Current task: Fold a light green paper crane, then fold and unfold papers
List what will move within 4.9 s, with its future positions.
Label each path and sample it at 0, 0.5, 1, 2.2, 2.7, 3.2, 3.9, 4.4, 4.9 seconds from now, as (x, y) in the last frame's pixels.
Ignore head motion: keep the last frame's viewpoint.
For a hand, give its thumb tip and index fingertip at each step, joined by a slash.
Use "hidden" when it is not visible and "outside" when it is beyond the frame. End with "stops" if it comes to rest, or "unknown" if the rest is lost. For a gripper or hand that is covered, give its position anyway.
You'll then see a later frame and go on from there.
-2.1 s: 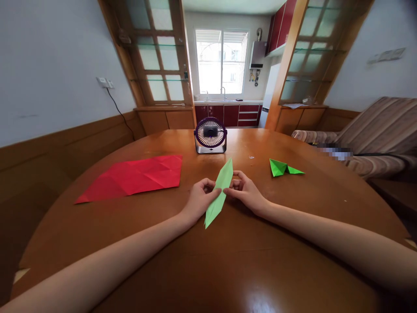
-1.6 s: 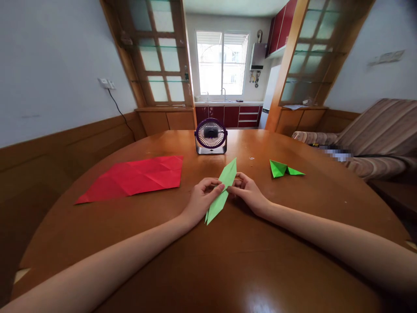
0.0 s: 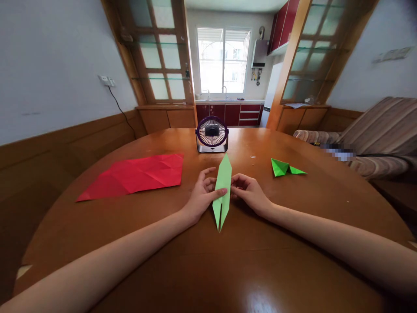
light green origami paper: (223, 189) (221, 188) (223, 187) (218, 193) (217, 196) stops
left hand: (230, 190)/(217, 171) (228, 188)/(225, 185) (228, 185)/(222, 186) (222, 191)/(219, 179) (218, 189)/(220, 187) (218, 197)/(224, 189) (216, 207)/(227, 188) (213, 220)/(225, 187) (211, 223)/(225, 195)
right hand: (227, 190)/(230, 187) (227, 188)/(228, 188) (229, 185)/(231, 181) (235, 177)/(239, 161) (230, 189)/(219, 185) stops

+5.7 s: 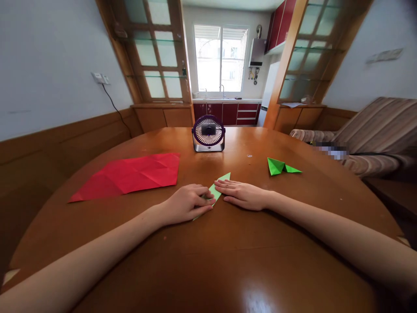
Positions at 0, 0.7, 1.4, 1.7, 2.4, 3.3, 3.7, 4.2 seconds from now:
light green origami paper: (215, 192) (213, 194) (214, 190) (212, 188) (215, 206) (217, 206) (217, 203) (218, 200)
left hand: (211, 208)/(213, 211) (206, 211)/(202, 219) (198, 204)/(205, 205) (197, 194)/(200, 195) (209, 205)/(215, 203) (209, 212)/(213, 203) (213, 198)/(208, 202) (212, 193)/(206, 194)
right hand: (225, 201)/(213, 190) (223, 204)/(212, 189) (226, 189)/(219, 181) (227, 191)/(225, 192) (226, 200)/(217, 200) (225, 200)/(219, 201) (220, 195)/(221, 198) (220, 191)/(224, 193)

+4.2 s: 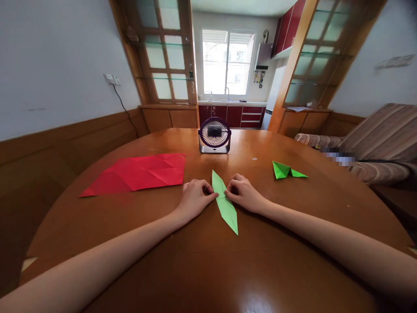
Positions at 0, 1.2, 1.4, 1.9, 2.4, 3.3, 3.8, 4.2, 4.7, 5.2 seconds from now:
light green origami paper: (223, 201) (225, 203) (225, 203) (225, 205) (225, 205) (225, 205) (227, 203) (227, 202) (225, 197) (219, 190)
left hand: (218, 194)/(212, 194) (221, 192)/(224, 186) (220, 191)/(223, 183) (218, 191)/(223, 182) (214, 185)/(218, 176) (214, 192)/(229, 186) (213, 196)/(224, 186) (215, 205)/(222, 198) (217, 195)/(217, 195) (216, 191)/(217, 183)
right hand: (225, 193)/(230, 194) (224, 193)/(222, 191) (224, 193)/(224, 190) (231, 202)/(219, 200) (230, 203)/(218, 202) (231, 205)/(216, 203) (234, 201)/(224, 201) (236, 199)/(227, 201) (220, 207)/(224, 200) (228, 188)/(229, 192)

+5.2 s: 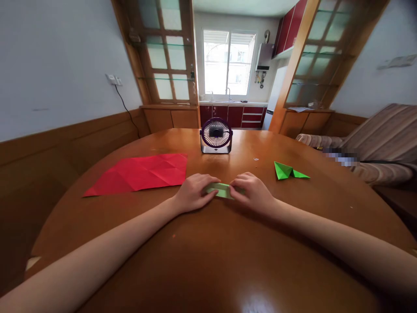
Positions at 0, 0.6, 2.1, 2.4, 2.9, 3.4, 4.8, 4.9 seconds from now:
light green origami paper: (222, 190) (227, 199) (224, 206) (223, 192) (221, 186) (221, 190) (221, 192) (221, 193)
left hand: (218, 191)/(219, 183) (215, 184)/(213, 180) (216, 205)/(219, 204) (215, 201)/(217, 202) (220, 198)/(216, 203) (220, 197)/(213, 185) (217, 192)/(222, 179) (217, 192)/(225, 181)
right hand: (230, 188)/(231, 192) (231, 194)/(240, 200) (234, 203)/(228, 202) (233, 204)/(229, 202) (227, 195)/(231, 199) (228, 195)/(225, 191) (226, 193)/(219, 185) (225, 193)/(219, 185)

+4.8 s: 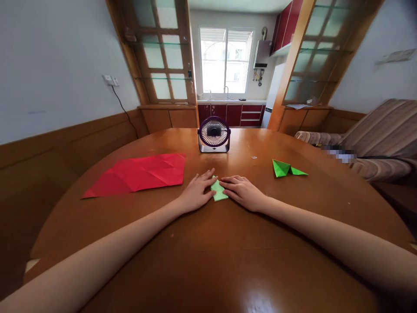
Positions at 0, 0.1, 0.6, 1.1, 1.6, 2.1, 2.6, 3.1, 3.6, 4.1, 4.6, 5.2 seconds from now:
light green origami paper: (219, 191) (219, 192) (218, 191) (219, 191) (218, 191) (219, 192) (220, 188) (218, 186) (227, 175) (229, 178) (224, 178) (222, 186)
left hand: (215, 191)/(220, 178) (215, 191)/(223, 179) (215, 190)/(223, 181) (220, 187)/(224, 176) (219, 185)/(221, 174) (220, 196)/(224, 182) (222, 197)/(218, 197) (223, 194)/(218, 195) (216, 182)/(218, 181) (214, 186)/(219, 186) (208, 184)/(219, 181) (218, 186)/(221, 186)
right hand: (224, 192)/(217, 184) (224, 191)/(217, 184) (229, 205)/(215, 203) (229, 209)/(214, 203) (232, 209)/(219, 202) (233, 203)/(225, 205) (231, 195)/(225, 197) (230, 194)/(221, 193) (229, 181)/(235, 179) (233, 184)/(234, 171) (234, 185)/(228, 180) (233, 184)/(229, 186)

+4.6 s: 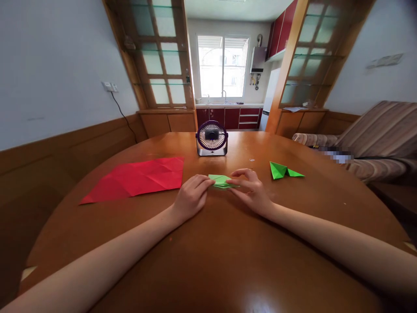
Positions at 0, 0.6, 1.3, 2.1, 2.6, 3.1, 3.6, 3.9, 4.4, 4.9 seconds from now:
light green origami paper: (221, 181) (220, 189) (214, 190) (218, 183) (222, 185) (225, 192) (222, 192) (223, 191) (221, 195) (217, 189)
left hand: (206, 188)/(217, 184) (215, 190)/(219, 189) (218, 183)/(217, 187) (216, 182)/(215, 179) (224, 191)/(224, 188) (227, 198)/(226, 196) (226, 198)/(225, 196) (228, 193)/(225, 175) (222, 189)/(227, 179) (220, 187)/(216, 175)
right hand: (231, 188)/(226, 183) (230, 187)/(226, 189) (234, 186)/(228, 173) (226, 188)/(224, 189) (226, 187)/(225, 178) (227, 183)/(228, 186) (228, 181)/(227, 186) (228, 182)/(226, 185) (230, 183)/(227, 177) (232, 181)/(230, 181)

